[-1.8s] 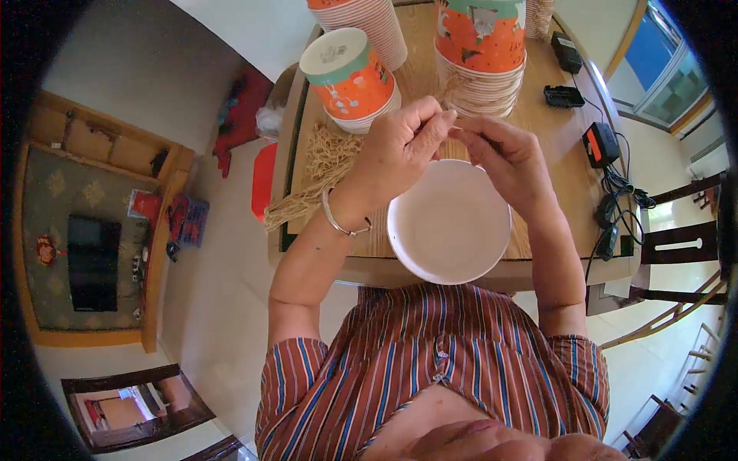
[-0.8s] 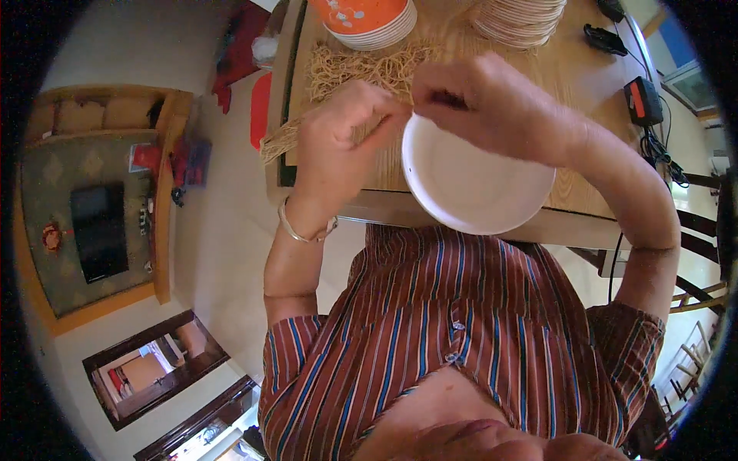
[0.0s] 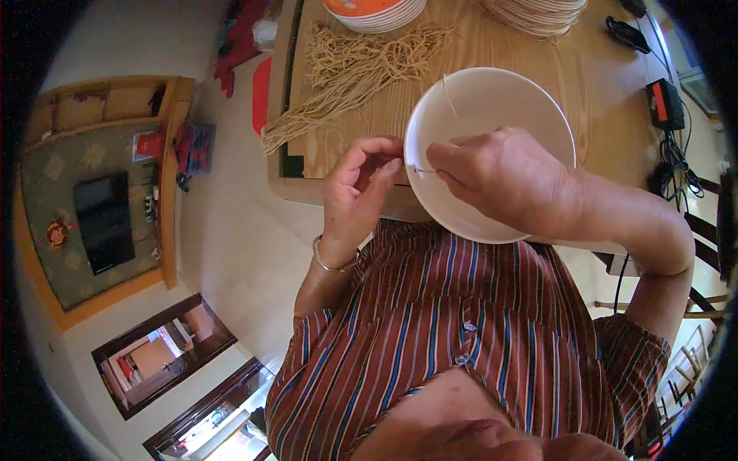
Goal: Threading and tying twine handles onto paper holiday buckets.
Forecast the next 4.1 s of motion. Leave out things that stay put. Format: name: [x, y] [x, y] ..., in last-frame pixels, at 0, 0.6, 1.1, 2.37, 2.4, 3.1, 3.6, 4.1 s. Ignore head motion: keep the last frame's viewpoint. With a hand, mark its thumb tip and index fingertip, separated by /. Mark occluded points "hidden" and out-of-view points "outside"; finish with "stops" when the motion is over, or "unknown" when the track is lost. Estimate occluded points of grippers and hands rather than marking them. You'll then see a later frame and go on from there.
white-lined paper bucket: [490, 154] [489, 153] [486, 154] [469, 158] [469, 158] [476, 139] [485, 141] [487, 141]
piece of tan twine: [454, 113] [451, 112] [447, 109] [436, 112] [435, 111] [428, 128] [412, 111] [417, 111]
left hand: [395, 165]/[395, 146] [400, 178]/[400, 160] [403, 177]/[400, 164] [405, 146]/[404, 135] [406, 143]/[404, 132] [420, 133]/[427, 117] [436, 186]/[442, 172] [442, 181]/[442, 170]
right hand: [456, 181]/[444, 166] [451, 178]/[443, 164] [445, 177]/[438, 162] [450, 184]/[436, 161] [451, 186]/[434, 161] [451, 162]/[446, 146] [431, 144]/[447, 163] unknown

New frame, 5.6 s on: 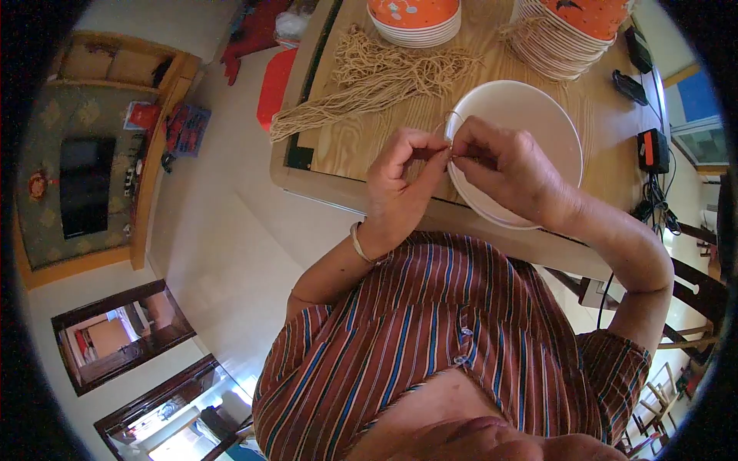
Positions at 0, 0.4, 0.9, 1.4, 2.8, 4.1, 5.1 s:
piece of tan twine: [457, 115] [454, 118] [452, 119] [448, 122] [451, 126] [452, 136] [454, 138]
left hand: [442, 155]/[440, 149] [442, 155]/[444, 145] [446, 160]/[443, 151] [446, 159]/[443, 150] [448, 158]/[449, 152] [449, 165]/[448, 158] [452, 167]/[449, 163]

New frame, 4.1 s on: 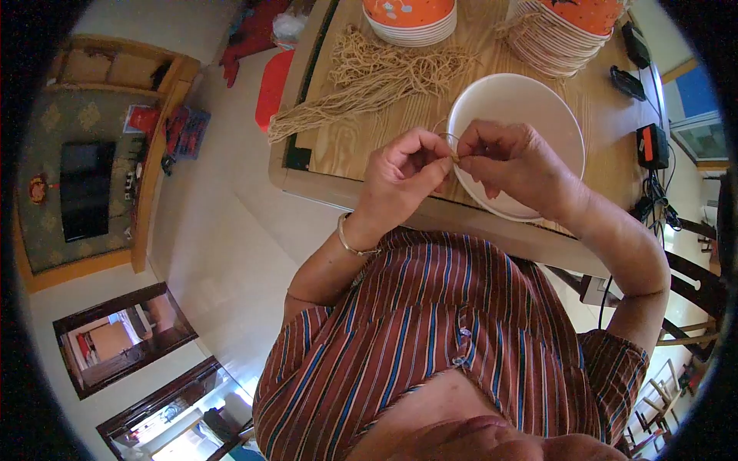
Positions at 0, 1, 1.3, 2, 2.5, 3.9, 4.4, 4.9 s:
piece of tan twine: [450, 135] [452, 137] [452, 135] [453, 135] [452, 139] [456, 138] [456, 145] [465, 154]
right hand: [462, 167]/[461, 167] [467, 165]/[470, 162] [472, 167]/[476, 165] [465, 168]/[470, 167] [469, 165]/[467, 162] [469, 169]/[474, 161] [473, 159]/[477, 163] [480, 155]/[479, 152]

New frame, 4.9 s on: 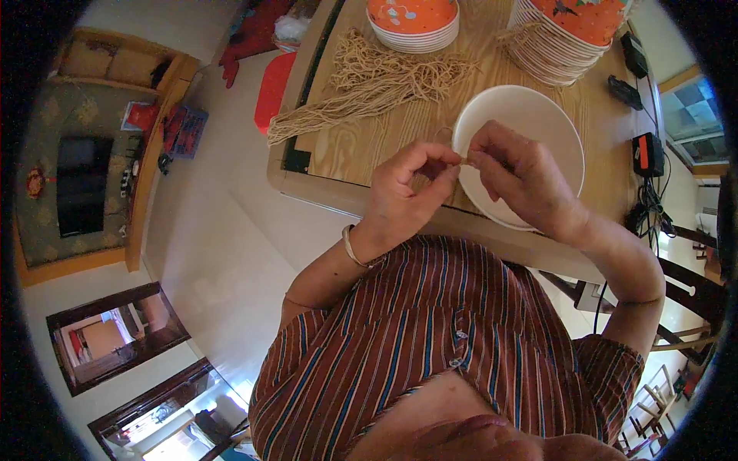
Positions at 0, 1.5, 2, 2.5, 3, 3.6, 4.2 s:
white-lined paper bucket: [518, 157] [518, 153] [519, 153] [519, 154] [519, 148] [513, 145] [497, 134]
piece of tan twine: [464, 160] [443, 133] [443, 133] [446, 147] [441, 181] [495, 127] [551, 142]
left hand: [452, 174]/[453, 161] [445, 173]/[443, 158] [454, 175]/[448, 162] [447, 176]/[440, 171] [451, 184]/[455, 167] [456, 186]/[456, 180] [497, 227]/[511, 210]
right hand: [478, 161]/[477, 158] [457, 159]/[463, 153] [454, 161]/[462, 154] [453, 160]/[447, 147] [451, 186]/[436, 179] [519, 45]/[505, 41] outside

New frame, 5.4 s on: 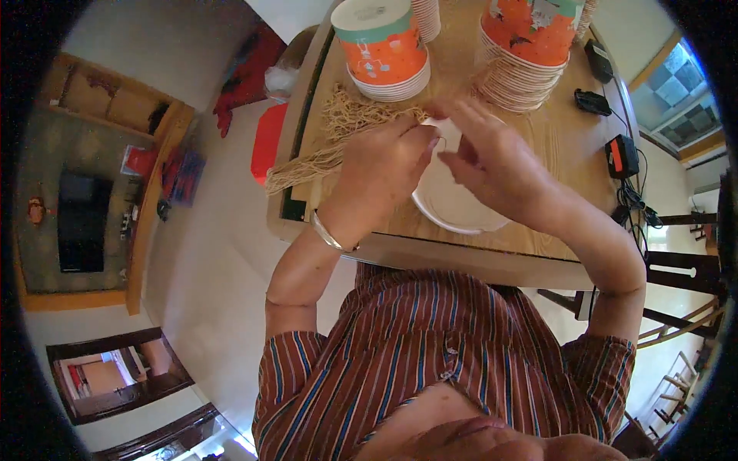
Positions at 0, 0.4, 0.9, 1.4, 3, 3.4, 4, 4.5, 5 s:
white-lined paper bucket: [465, 175] [465, 175] [465, 175] [468, 174] [484, 183] [507, 185] stops
piece of tan twine: [444, 144] [441, 139] [474, 189] [473, 201] [445, 162] [498, 213] [454, 171] [464, 166] [497, 199]
left hand: [426, 145]/[430, 133] [426, 148]/[428, 135] [414, 151]/[414, 140] [458, 245]/[482, 228] [492, 262]/[513, 242] [405, 175]/[409, 173] [443, 161]/[436, 181] [455, 166]/[453, 169] [453, 157]/[457, 153]
right hand: [456, 149]/[440, 103] [447, 147]/[444, 132] [465, 151]/[468, 150] [481, 185]/[485, 178] [455, 171]/[459, 179] [451, 168]/[455, 177] [459, 177]/[463, 175] [476, 173]/[478, 167] [477, 164]/[478, 165]

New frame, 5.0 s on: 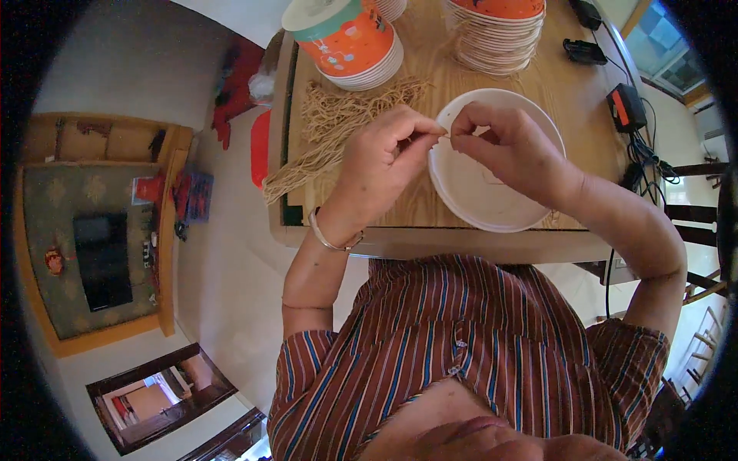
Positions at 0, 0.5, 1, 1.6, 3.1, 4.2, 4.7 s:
white-lined paper bucket: [497, 160] [494, 163] [498, 171] [500, 175] [499, 174] [502, 175] [503, 159]
piece of tan twine: [487, 176] [482, 167] [475, 174] [475, 178] [443, 152] [448, 131] [454, 138]
left hand: [430, 139]/[433, 134] [433, 152]/[426, 118] [436, 182]/[422, 133] [438, 186]/[425, 139] [428, 152]/[430, 151] [432, 129]/[433, 124] [447, 130]/[451, 122]
right hand: [457, 143]/[459, 143] [467, 138]/[467, 147] [458, 152]/[456, 158] [459, 164]/[457, 169] [445, 153]/[450, 167] [449, 159]/[449, 165] [476, 180]/[448, 148]

